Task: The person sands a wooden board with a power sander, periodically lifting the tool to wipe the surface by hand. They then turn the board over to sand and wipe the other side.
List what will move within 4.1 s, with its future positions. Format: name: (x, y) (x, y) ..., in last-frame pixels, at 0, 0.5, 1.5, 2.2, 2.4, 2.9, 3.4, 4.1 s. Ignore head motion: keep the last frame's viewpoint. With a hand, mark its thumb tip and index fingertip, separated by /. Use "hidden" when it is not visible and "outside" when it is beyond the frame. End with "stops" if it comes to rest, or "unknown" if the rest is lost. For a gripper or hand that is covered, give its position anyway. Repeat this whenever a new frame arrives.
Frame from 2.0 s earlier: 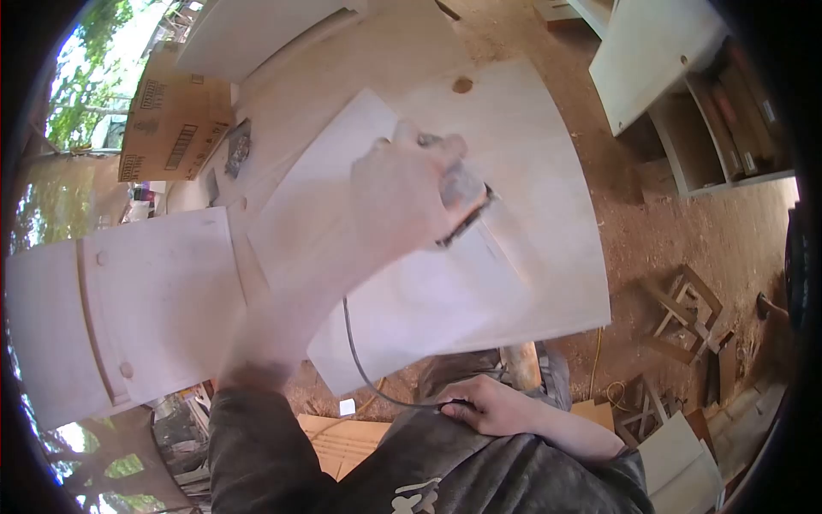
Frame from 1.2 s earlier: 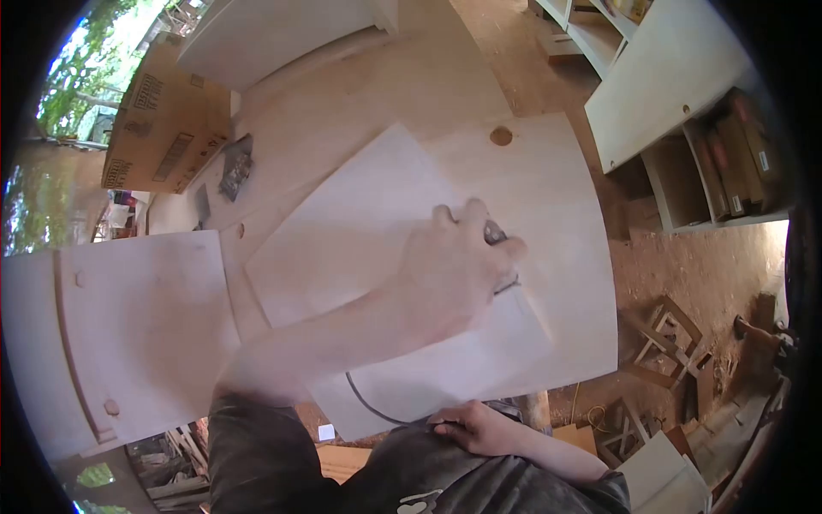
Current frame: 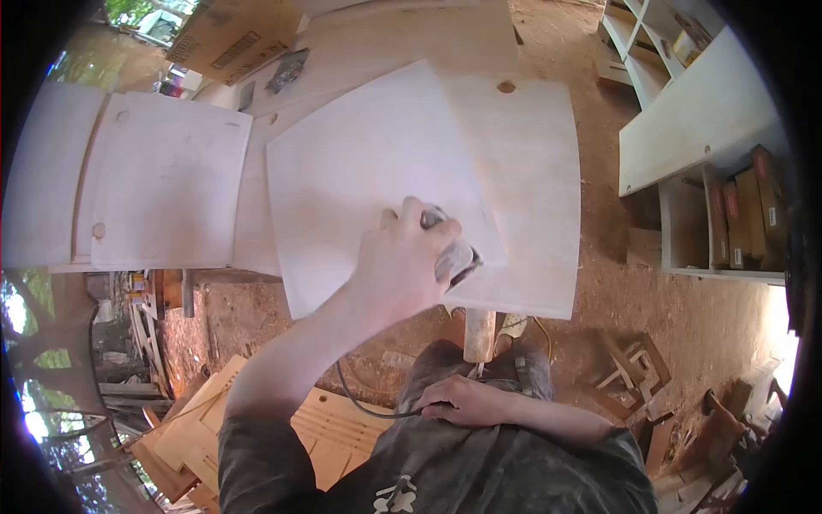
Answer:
orange and grey power sander: (446, 252) (392, 84) (434, 212) (365, 73) (386, 117) (408, 267) (364, 114) (369, 186)
white wooden board: (375, 186) (375, 186) (375, 168) (378, 160) (382, 176) (374, 185) (371, 173) (372, 197)
left hand: (447, 269)/(450, 230) (388, 68)/(389, 47) (431, 231)/(432, 194) (378, 48)/(359, 41) (383, 102)/(377, 83) (408, 296)/(406, 254) (355, 94)/(349, 80) (357, 173)/(347, 152)
right hand: (425, 416)/(417, 410) (434, 328)/(432, 326) (498, 248)/(497, 215) (499, 246)/(496, 215) (498, 246)/(497, 218) (454, 172)/(461, 130) (444, 153)/(441, 123) (443, 154)/(442, 128)

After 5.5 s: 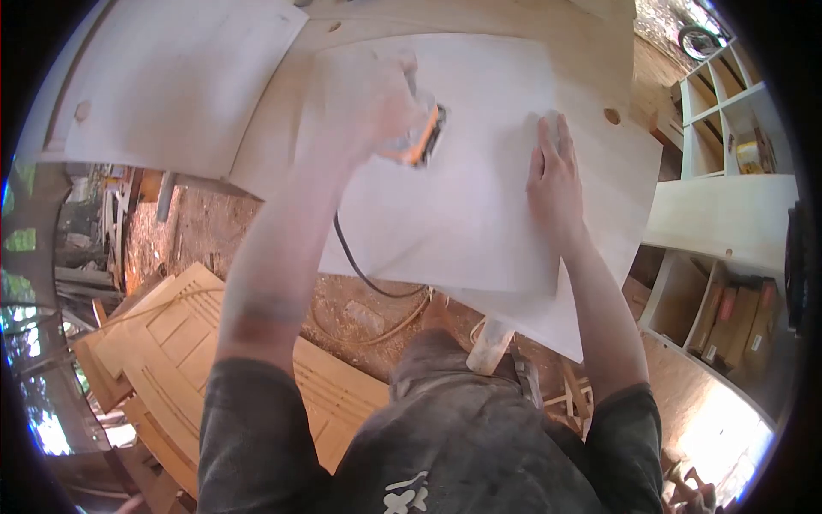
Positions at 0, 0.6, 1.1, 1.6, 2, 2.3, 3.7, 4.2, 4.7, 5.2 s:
orange and grey power sander: (415, 128) (389, 152) (365, 33) (379, 212) (336, 224) (330, 80) (312, 117) (393, 60) (437, 278) (470, 32)
white wooden board: (430, 164) (435, 158) (431, 154) (428, 160) (428, 157) (427, 153) (426, 160) (438, 157) (433, 151) (454, 156)
left hand: (414, 106)/(405, 78) (380, 136)/(367, 110) (369, 3)/outside (373, 195)/(359, 162) (329, 222)/(316, 195) (321, 60)/(309, 42) (302, 100)/(291, 79) (402, 37)/(396, 14) (434, 298)/(430, 260) (489, 12)/outside
right hand: (537, 152)/(543, 120) (538, 150)/(543, 118) (537, 151)/(543, 119) (514, 147)/(530, 112) (420, 101)/(429, 61) (418, 238)/(411, 185) (511, 151)/(521, 111) (544, 140)/(553, 112) (565, 147)/(569, 116) (574, 150)/(569, 119)

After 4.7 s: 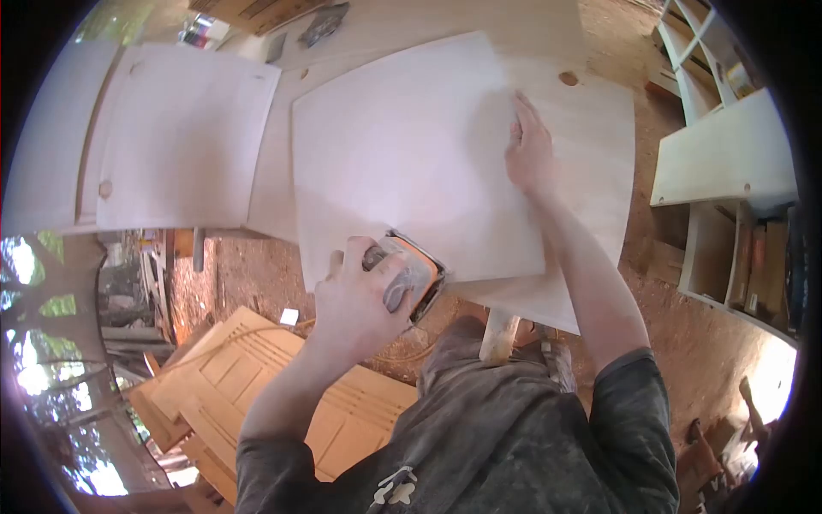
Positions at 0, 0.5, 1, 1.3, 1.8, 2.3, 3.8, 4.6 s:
orange and grey power sander: (407, 275) (408, 48) (499, 232) (537, 216) (453, 42) (526, 275) (371, 347) (366, 333)
white wooden board: (410, 164) (429, 164) (427, 152) (427, 152) (427, 152) (427, 152) (392, 170) (387, 168)
left hand: (408, 293)/(398, 261) (416, 23)/(401, 9) (492, 243)/(499, 204) (544, 227)/(539, 187) (495, 21)/(491, 2) (535, 275)/(532, 233) (363, 362)/(354, 351) (358, 349)/(349, 341)
right hand: (519, 125)/(515, 94) (529, 125)/(515, 97) (588, 140)/(580, 117) (634, 243)/(633, 214) (560, 315)/(577, 288) (617, 278)/(617, 254) (347, 257)/(314, 230) (354, 260)/(318, 227)

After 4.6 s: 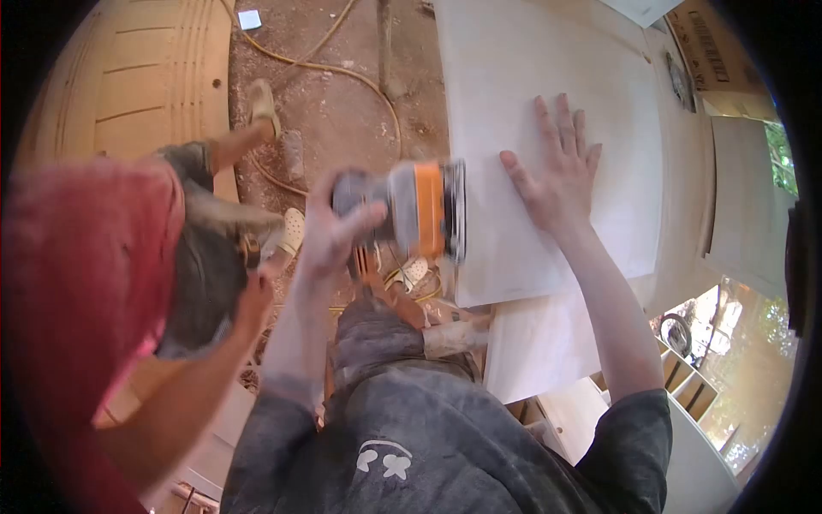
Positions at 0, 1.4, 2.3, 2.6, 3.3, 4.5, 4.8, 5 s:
orange and grey power sander: (411, 209) outside (408, 191) (400, 22) (413, 290) (449, 43) outside outside
white wooden board: (560, 144) (564, 138) (570, 126) (567, 128) (568, 141) (567, 137) (561, 138) (560, 135)
left hand: (385, 212)/(367, 173) outside (382, 197)/(372, 165) (374, 10)/(366, 1) (392, 291)/(376, 254) (424, 28)/outside outside outside
right hand: (503, 156)/(542, 101) (502, 180)/(519, 103) (494, 168)/(521, 101) (493, 168)/(520, 101) (497, 163)/(524, 104) (502, 164)/(526, 100) (501, 171)/(523, 102) (501, 172)/(523, 100)

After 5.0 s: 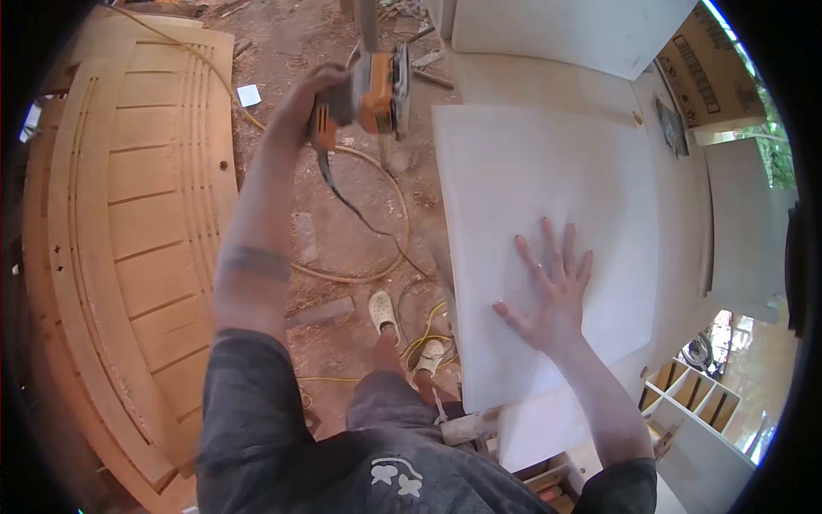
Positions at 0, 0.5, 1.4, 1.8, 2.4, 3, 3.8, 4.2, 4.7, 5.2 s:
orange and grey power sander: (366, 94) (392, 148) (419, 388) (383, 438) (366, 438) (456, 415) (380, 80) (315, 261) (283, 352) (309, 365)
white wooden board: (555, 244) (556, 243) (561, 277) (566, 271) (566, 271) (566, 277) (556, 264) stops
left hand: (342, 72)/(347, 68) (356, 142)/(377, 128) (392, 388)/(403, 358) (351, 445)/(361, 415) (348, 453)/(330, 427) (433, 437)/(453, 428) (373, 57)/(369, 33) (305, 258)/(295, 236) (271, 359)/(260, 350) (296, 376)/(281, 363)
right hand: (499, 304)/(517, 238) (500, 302)/(516, 238) (497, 292)/(522, 241) (465, 395)/(453, 379) (513, 386)/(514, 356) (555, 298)/(591, 260) (552, 303)/(588, 260) (469, 363)/(446, 337) (473, 150)/(482, 102) (458, 376)/(432, 361)

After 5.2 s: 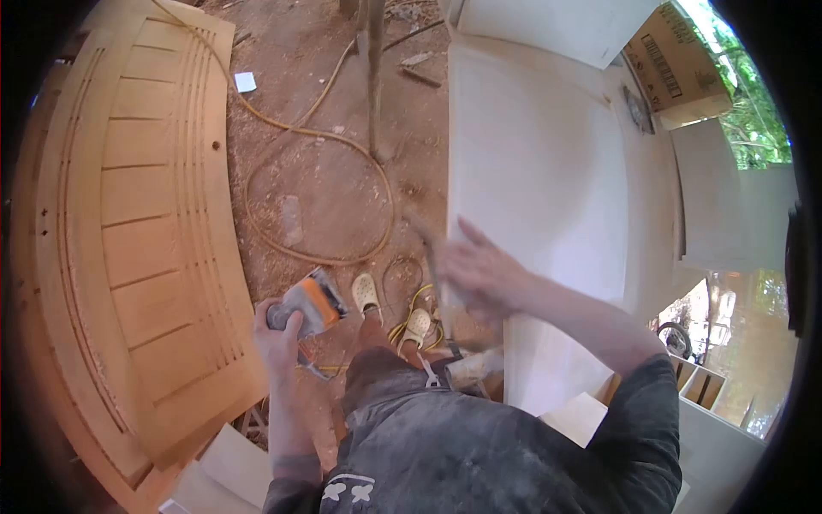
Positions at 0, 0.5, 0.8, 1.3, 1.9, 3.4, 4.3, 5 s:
orange and grey power sander: (310, 306) (368, 289) (372, 286) (395, 300) (379, 279) (332, 313) (318, 327) (293, 318)
white wooden board: (543, 180) (519, 171) (518, 171) (518, 170) hidden (513, 183) (531, 222) (539, 234)
left hand: (296, 316)/(280, 304) (346, 294)/(332, 269) (354, 291)/(339, 264) (381, 318)/(361, 299) (362, 297)/(340, 276) (323, 332)/(304, 327) (305, 341)/(289, 331) (278, 334)/(264, 324)
right hand: (468, 296)/(444, 275) (441, 265)/(417, 196) (440, 253)/(418, 196) (444, 250)/(420, 194) unknown

